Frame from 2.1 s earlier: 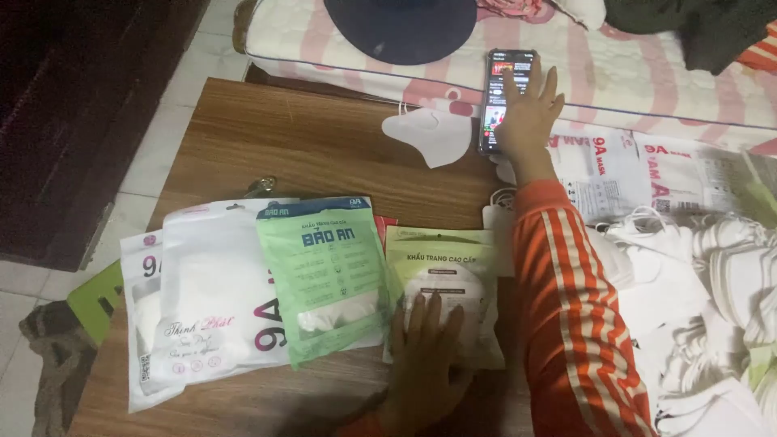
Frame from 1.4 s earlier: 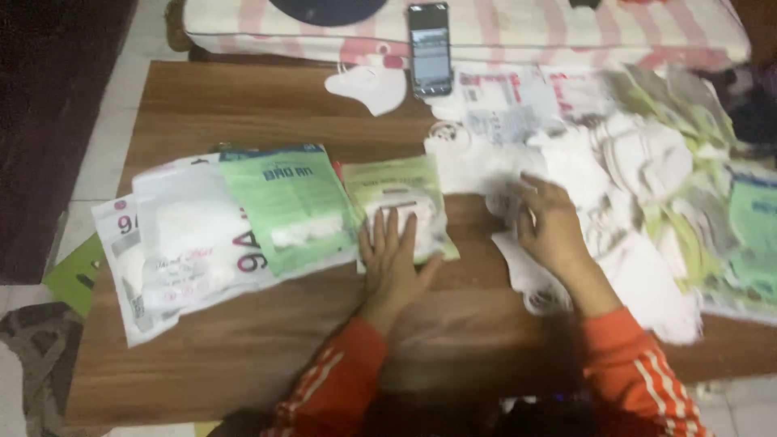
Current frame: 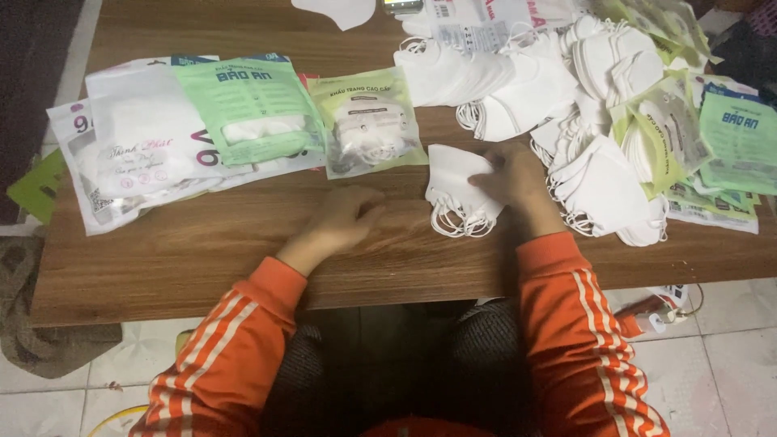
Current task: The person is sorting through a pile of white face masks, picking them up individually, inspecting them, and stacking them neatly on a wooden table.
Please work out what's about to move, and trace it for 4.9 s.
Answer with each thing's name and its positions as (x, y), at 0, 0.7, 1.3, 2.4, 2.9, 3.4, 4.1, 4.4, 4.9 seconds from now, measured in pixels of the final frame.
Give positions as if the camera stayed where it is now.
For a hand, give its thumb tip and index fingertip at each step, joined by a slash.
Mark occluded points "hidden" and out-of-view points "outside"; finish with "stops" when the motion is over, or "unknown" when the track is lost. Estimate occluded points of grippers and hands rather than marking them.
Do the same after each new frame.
stack of white face masks: hidden hidden hidden (387, 212) (385, 211) (383, 219) (399, 230) (390, 211) (384, 208)
white face mask: (463, 182) (458, 184) (456, 185) (387, 211) (385, 210) hidden hidden hidden hidden
white face mask: hidden hidden hidden (466, 192) (469, 192) (414, 226) (407, 231) hidden hidden
left hand: (383, 206)/(388, 200) (381, 208)/(384, 200) (381, 208)/(383, 202) (372, 178)/(375, 175) (365, 177)/(371, 175) (382, 188)/(390, 183) (394, 193)/(398, 189) (373, 184)/(377, 180) (371, 176)/(373, 171)
right hand: (473, 180)/(484, 159) (463, 177)/(471, 158) (470, 173)/(469, 158) (458, 187)/(467, 165) (469, 175)/(478, 164) (407, 207)/(411, 199) (398, 207)/(401, 203) (454, 172)/(457, 164) (472, 183)/(479, 165)

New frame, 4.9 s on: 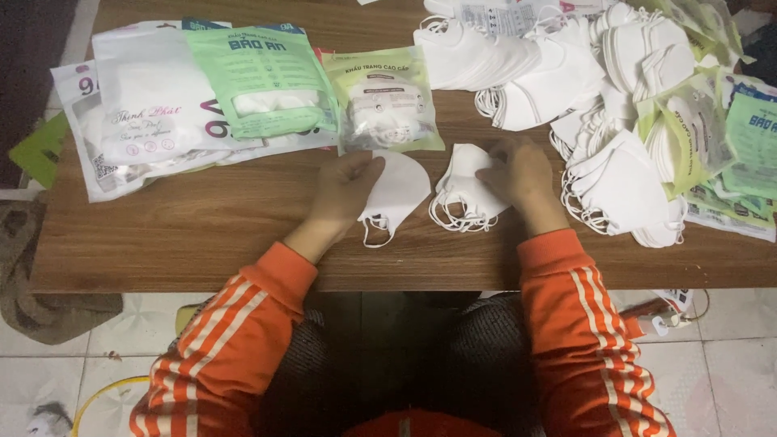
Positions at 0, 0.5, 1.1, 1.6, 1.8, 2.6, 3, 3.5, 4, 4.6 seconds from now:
stack of white face masks: (395, 192) (391, 189) (393, 200) (407, 202) (396, 186) (399, 190) (394, 189) (393, 185) (397, 182) (406, 206)
white face mask: (474, 180) (478, 172) (422, 200) (417, 201) hidden hidden hidden hidden hidden hidden
white face mask: hidden hidden hidden hidden (466, 194) (477, 184) (481, 182) (496, 147) (479, 180) (423, 208)
left hand: (383, 158)/(385, 153) (381, 155)/(382, 152) (396, 162)/(402, 158) (399, 169)/(404, 166) (381, 164)/(384, 161) (383, 162)/(384, 157) (376, 160)/(372, 154) (375, 155)/(377, 149) (380, 153)/(384, 150) (399, 173)/(405, 168)
right hand: (485, 172)/(493, 154) (484, 169)/(491, 153) (426, 186)/(428, 180) (420, 186)/(424, 175) (465, 173)/(474, 154) (488, 171)/(490, 156) (491, 159)/(493, 150) (537, 116)/(534, 112) (508, 133)/(510, 125) (433, 171)/(428, 165)

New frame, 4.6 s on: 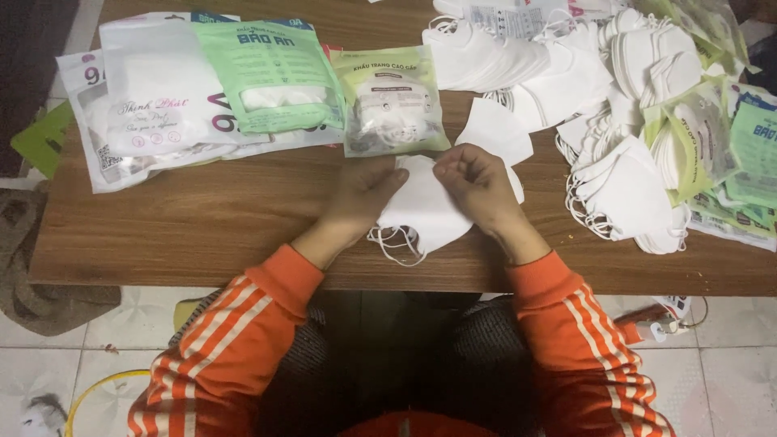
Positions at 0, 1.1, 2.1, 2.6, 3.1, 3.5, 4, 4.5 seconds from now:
stack of white face masks: (410, 204) (397, 182) (399, 179) (398, 180) (401, 198) (413, 201) (401, 184) (394, 183)
white face mask: (497, 130) (484, 134) (400, 175) hidden hidden hidden hidden hidden
white face mask: hidden (484, 194) (475, 180) (477, 180) (435, 200) (422, 199) hidden hidden
white face mask: hidden hidden hidden hidden (489, 168) (489, 168) (479, 183) (481, 178)
left hand: (405, 171)/(411, 165) (373, 150)/(376, 148) (380, 144)/(383, 139) (375, 144)/(381, 142) (397, 162)/(397, 156) (407, 168)/(410, 159) (388, 151)/(383, 142) (383, 151)/(382, 140)
right hand: (438, 170)/(433, 163) (518, 128)/(518, 123) (479, 156)/(489, 148) (485, 172)/(494, 159) (436, 190)/(442, 179) (423, 184)/(429, 176) (485, 169)/(498, 155) (489, 169)/(497, 157)

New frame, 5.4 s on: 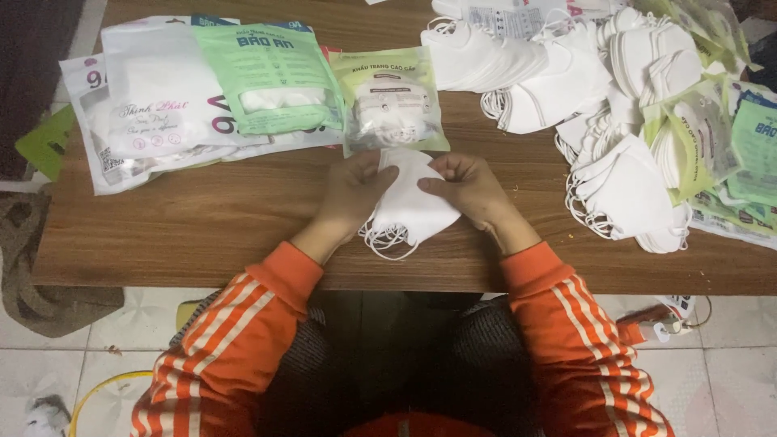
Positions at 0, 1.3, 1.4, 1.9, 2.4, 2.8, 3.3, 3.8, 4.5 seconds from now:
white face mask: (626, 186) (586, 179) (581, 179) (452, 212) (423, 200) hidden hidden hidden hidden
white face mask: hidden hidden hidden (598, 184) (598, 184) (572, 182) (561, 163) (441, 209) (430, 205)
left hand: (400, 165)/(397, 156) (397, 167)/(402, 157) (397, 169)/(401, 158) (413, 175)/(410, 167) (401, 166)/(395, 163) (399, 165)/(399, 165) (392, 163)/(395, 164) (400, 166)/(403, 168) (405, 172)/(401, 171)
right hand: (415, 183)/(419, 173) (588, 176)/(610, 164) (559, 173)/(575, 161) (444, 191)/(446, 169) (542, 140)/(549, 133) (578, 177)/(602, 163) (565, 147)/(588, 132) (433, 190)/(439, 176) (421, 186)/(425, 175)

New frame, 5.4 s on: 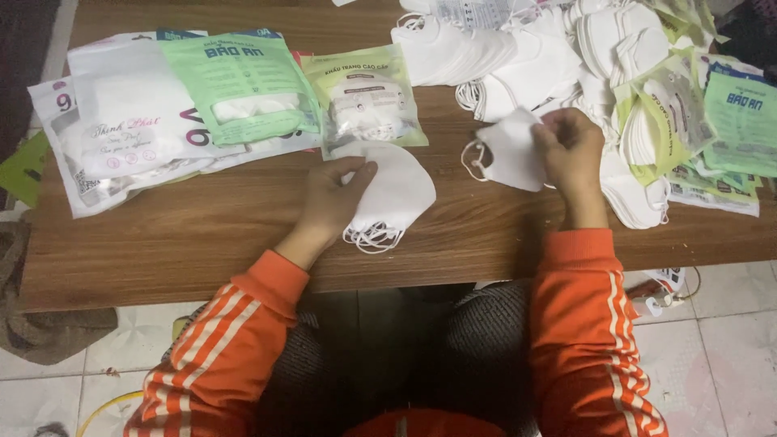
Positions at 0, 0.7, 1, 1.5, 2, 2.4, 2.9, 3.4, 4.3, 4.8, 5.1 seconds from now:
stack of white face masks: (392, 192) (397, 204) (399, 206) (389, 196) (392, 196) (389, 192) (390, 193) (384, 191) (383, 200) (404, 208) (403, 212)
white face mask: (512, 151) (412, 206) (408, 206) hidden hidden hidden hidden hidden hidden hidden hidden
white face mask: hidden hidden hidden (540, 72) (539, 58) (550, 58) (509, 144) (479, 165) (440, 209) (421, 208) (413, 214)
left hand: (372, 163)/(373, 164) (386, 172)/(382, 171) (385, 175)/(383, 174) (376, 164)/(374, 164) (373, 164)/(373, 164) (374, 162)/(368, 161) (374, 162)/(364, 158) (369, 156)/(365, 153) (381, 173)/(378, 168) (386, 174)/(383, 171) (396, 180)/(389, 176)
right hand: (538, 128)/(543, 121) (416, 177)/(417, 167) (408, 177)/(408, 170) (512, 117)/(537, 100) (526, 97)/(549, 68) (559, 85)/(560, 80) (524, 166)/(531, 152) (479, 197)/(479, 167) (430, 204)/(429, 158) (416, 185)/(416, 192) (409, 188)/(410, 194)

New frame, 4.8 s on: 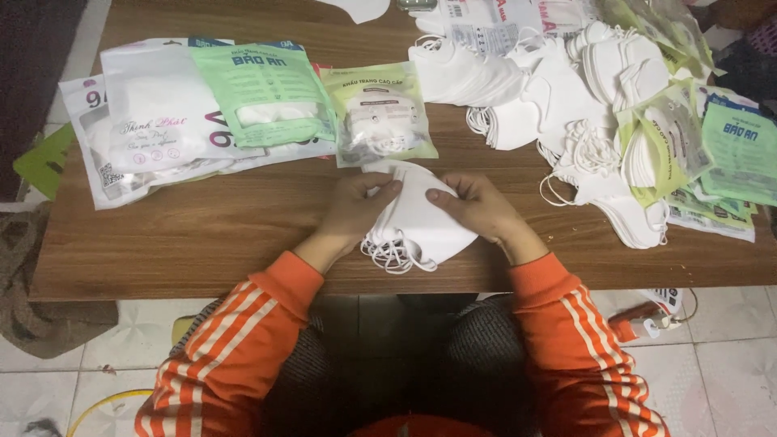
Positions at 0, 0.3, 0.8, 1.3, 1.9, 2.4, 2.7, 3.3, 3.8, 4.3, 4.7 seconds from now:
stack of white face masks: (414, 215) (414, 218) (392, 198) (390, 187) (395, 201) (402, 209) (398, 209) (406, 214) (411, 216) (419, 207) (423, 206)
yellow-green mask packet: (379, 114) (379, 114) (375, 112) (349, 52) (355, 61) stops
fanned row of white masks: (463, 74) (463, 74) (463, 74) (463, 74) (463, 74) (466, 77) (476, 74) (519, 157) stops
left hand: (399, 182)/(395, 179) (409, 187)/(401, 184) (387, 167)/(385, 163) (379, 168)/(376, 157) (385, 168)/(381, 163) (388, 177)/(381, 176) (389, 179)/(378, 178) (397, 183)/(388, 177) (393, 182)/(387, 181) (402, 173)/(391, 171) (406, 173)/(401, 172)
right hand: (428, 194)/(427, 200) (420, 196)/(421, 202) (411, 133)/(430, 136) (386, 78)/(395, 60) (478, 141)/(477, 134) (462, 103)/(448, 75) (470, 84)/(469, 72) (572, 124)/(566, 93) (582, 155)/(584, 142) (551, 178)/(572, 157) (577, 149)/(586, 146)

